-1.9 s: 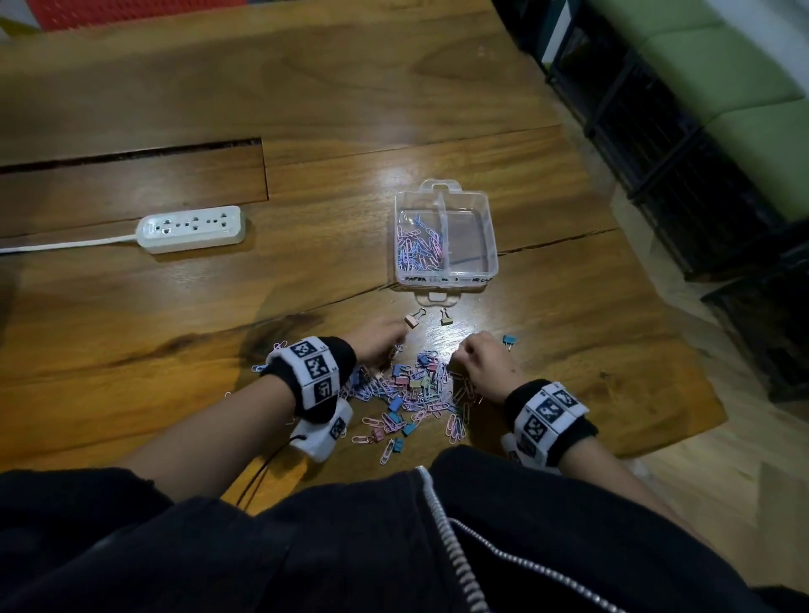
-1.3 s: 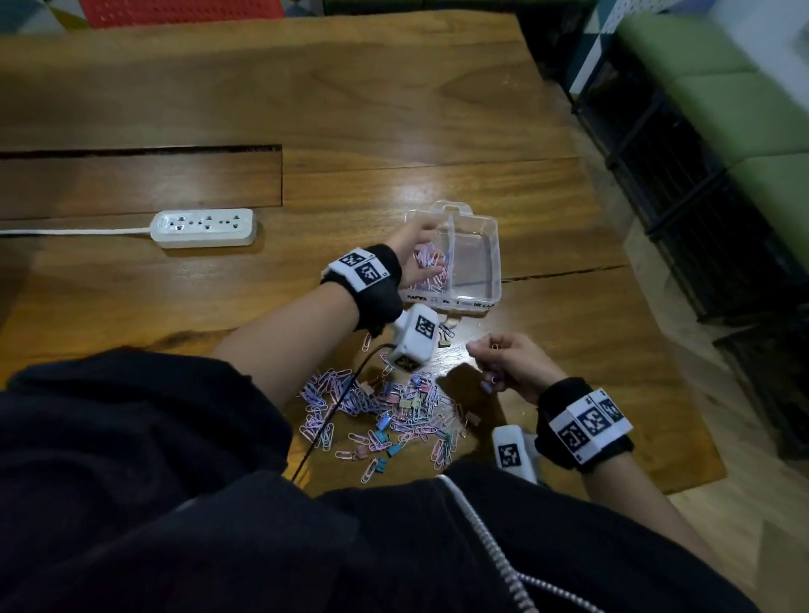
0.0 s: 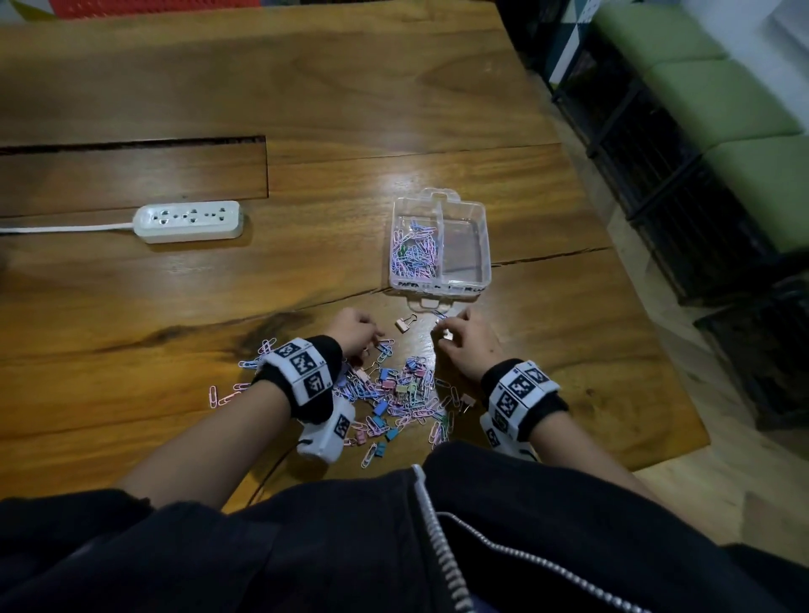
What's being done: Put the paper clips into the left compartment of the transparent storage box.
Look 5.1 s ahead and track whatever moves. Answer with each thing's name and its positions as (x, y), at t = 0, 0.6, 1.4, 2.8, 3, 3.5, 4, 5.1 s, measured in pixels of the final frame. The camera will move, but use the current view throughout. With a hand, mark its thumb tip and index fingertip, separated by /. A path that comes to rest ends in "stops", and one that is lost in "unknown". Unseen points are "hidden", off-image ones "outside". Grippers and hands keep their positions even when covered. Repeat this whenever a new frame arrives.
left hand: (371, 329)/(383, 340) (393, 346)/(385, 341) (417, 344)/(411, 355) (384, 335)/(389, 342) (407, 335)/(398, 344) (414, 362)/(407, 353) (412, 377)/(407, 365) (420, 371)/(419, 363)
right hand: (440, 336)/(435, 328) (439, 324)/(436, 316) (470, 327)/(466, 310) (461, 362)/(452, 359) (455, 355)/(440, 353) (432, 368)/(440, 359) (432, 377)/(433, 372) (487, 387)/(487, 379)

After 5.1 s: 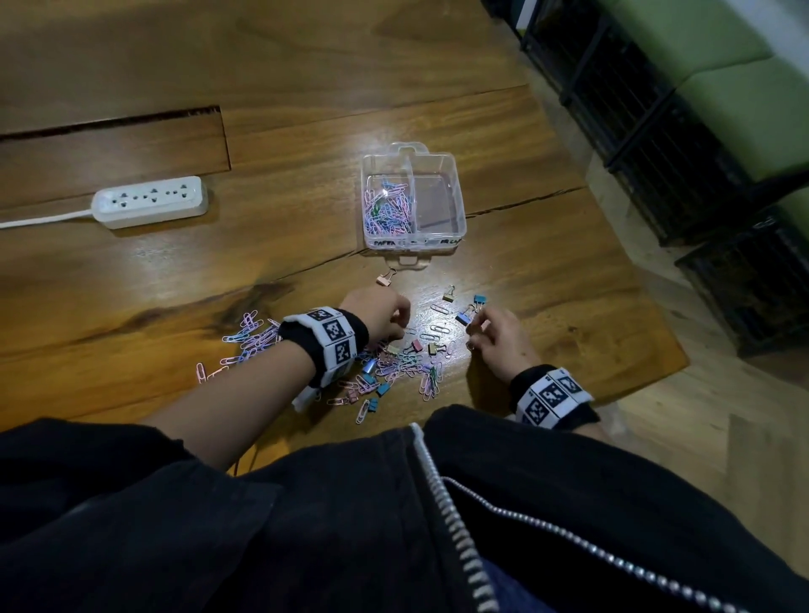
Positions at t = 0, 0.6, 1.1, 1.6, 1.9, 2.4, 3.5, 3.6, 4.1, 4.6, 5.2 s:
bunch of pastel paper clips: hidden (420, 298) (404, 300) (387, 301) (378, 301) hidden (394, 327) (395, 333) (391, 325) (387, 317) hidden
bunch of pastel paper clips: hidden hidden (484, 312) hidden hidden hidden hidden hidden (467, 353) stops
yellow binder clip: (434, 349) (434, 349) (434, 349) (437, 348) (440, 348) (443, 348) (449, 325) stops
left hand: (405, 327)/(403, 319) (441, 285)/(438, 287) (438, 331)/(444, 323) (411, 316)/(397, 325) (391, 295)/(385, 288) (425, 339)/(419, 331) (414, 329)/(409, 316) (416, 333)/(411, 319) (421, 350)/(416, 342) (394, 304)/(392, 308) (420, 342)/(398, 345)
right hand: (471, 334)/(471, 327) (466, 338)/(465, 342) (478, 291)/(470, 293) (433, 310)/(437, 309) (449, 312)/(451, 314) (441, 348)/(458, 349) (439, 361)/(445, 354) (442, 358)/(447, 354) (460, 340)/(448, 340) (416, 393)/(430, 369) (458, 340)/(450, 343)

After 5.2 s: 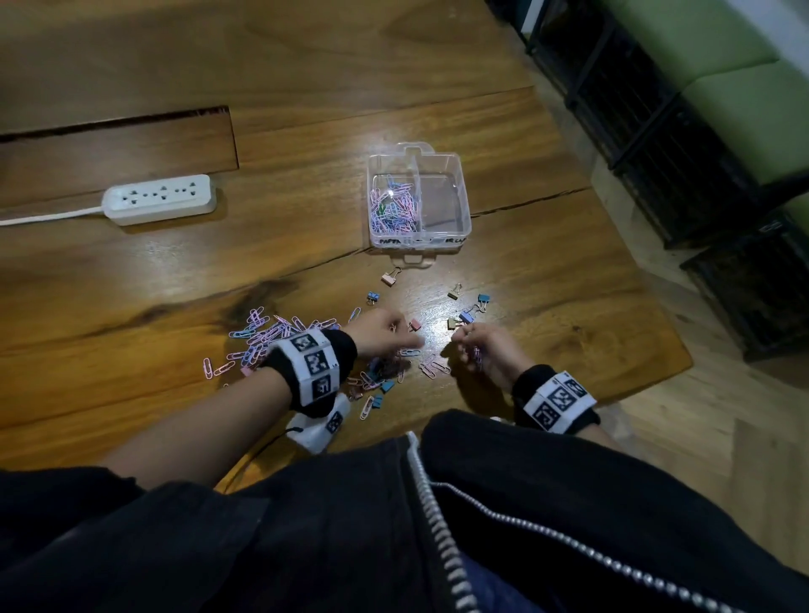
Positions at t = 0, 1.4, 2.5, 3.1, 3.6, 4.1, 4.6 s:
bunch of pastel paper clips: hidden (380, 336) hidden (379, 307) (378, 224) (389, 207) hidden
bunch of pastel paper clips: (475, 354) hidden hidden (445, 318) (433, 272) (422, 228) hidden
left hand: (424, 339)/(402, 341) (397, 341)/(392, 332) (406, 359)/(395, 353) (381, 299)/(381, 307) (390, 206)/(391, 208) (381, 165)/(383, 181) (357, 336)/(371, 314)
right hand: (462, 338)/(454, 340) (445, 342)/(458, 340) (439, 358)/(444, 356) (439, 309)/(442, 307) (415, 302)/(422, 300) (421, 234)/(418, 235) (404, 252)/(397, 249)

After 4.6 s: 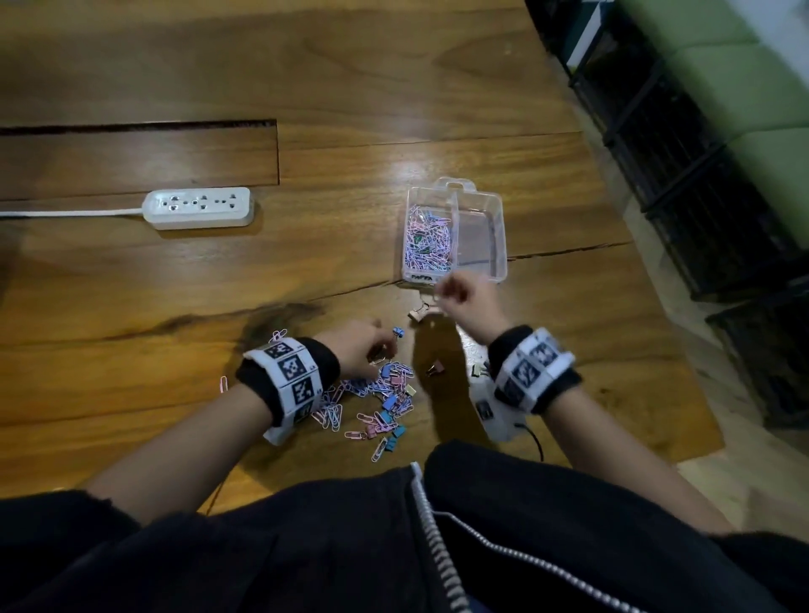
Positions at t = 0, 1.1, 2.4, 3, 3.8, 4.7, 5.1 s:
left hand: (378, 373)/(395, 350) (398, 372)/(394, 353) (368, 380)/(371, 350) (376, 330)/(380, 324) (357, 352)/(363, 340) (293, 406)/(302, 376) (283, 393)/(293, 392)
right hand: (437, 294)/(431, 291) (417, 393)/(417, 387) (419, 366)/(428, 363) (431, 376)/(426, 361) (385, 411)/(397, 404) (389, 456)/(380, 419) (401, 434)/(397, 414)

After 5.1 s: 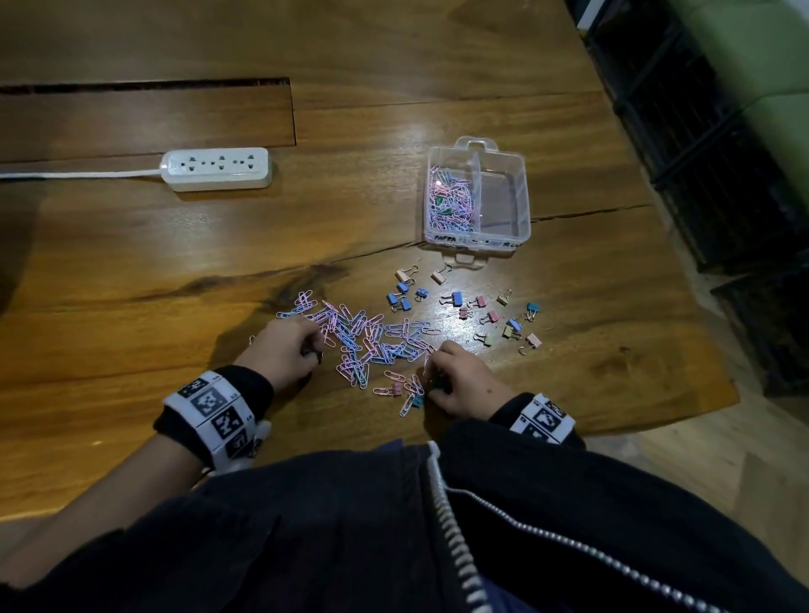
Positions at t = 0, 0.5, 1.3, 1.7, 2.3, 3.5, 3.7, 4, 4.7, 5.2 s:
left hand: (313, 351)/(322, 350) (319, 356)/(326, 336) (390, 260)/(389, 256) (336, 326)/(338, 316) (348, 326)/(353, 317) (438, 394)/(432, 376) (437, 379)/(424, 371) (423, 332)/(415, 342) (421, 306)/(419, 309) (410, 285)/(411, 283)
right hand: (429, 390)/(424, 371) (437, 375)/(420, 353) (441, 375)/(441, 364) (454, 318)/(457, 314) (394, 397)/(388, 367) (452, 383)/(459, 366) (447, 372)/(446, 361) (444, 371)/(448, 344) (421, 332)/(428, 329) (434, 358)/(439, 345)

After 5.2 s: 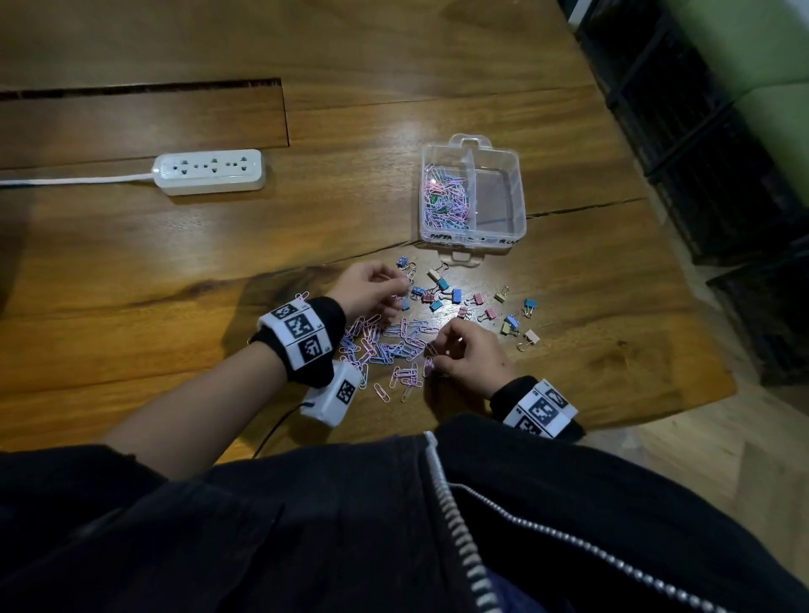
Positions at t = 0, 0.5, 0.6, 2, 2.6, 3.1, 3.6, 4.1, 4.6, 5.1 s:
bunch of pastel paper clips: hidden hidden hidden (433, 329) (397, 343) (401, 344) (459, 234) (454, 206) hidden hidden
bunch of pastel paper clips: hidden (316, 326) (315, 326) (364, 334) (363, 331) (381, 338) (404, 280) (429, 218) (456, 208) (445, 208)
left hand: (407, 285)/(408, 283) (283, 332)/(303, 285) (290, 344)/(309, 300) (382, 348)/(357, 293) (363, 322)/(366, 313) (389, 312)/(372, 329) (387, 326)/(371, 338) (431, 216)/(422, 234) (458, 193)/(468, 205) (266, 354)/(278, 304)
right hand: (432, 357)/(437, 343) (416, 353)/(404, 325) (412, 353)/(401, 337) (434, 325)/(420, 319) (388, 352)/(406, 327) (409, 345)/(398, 338) (447, 240)/(446, 239) (461, 203)/(452, 194) (462, 310)/(459, 309) (422, 387)/(419, 354)

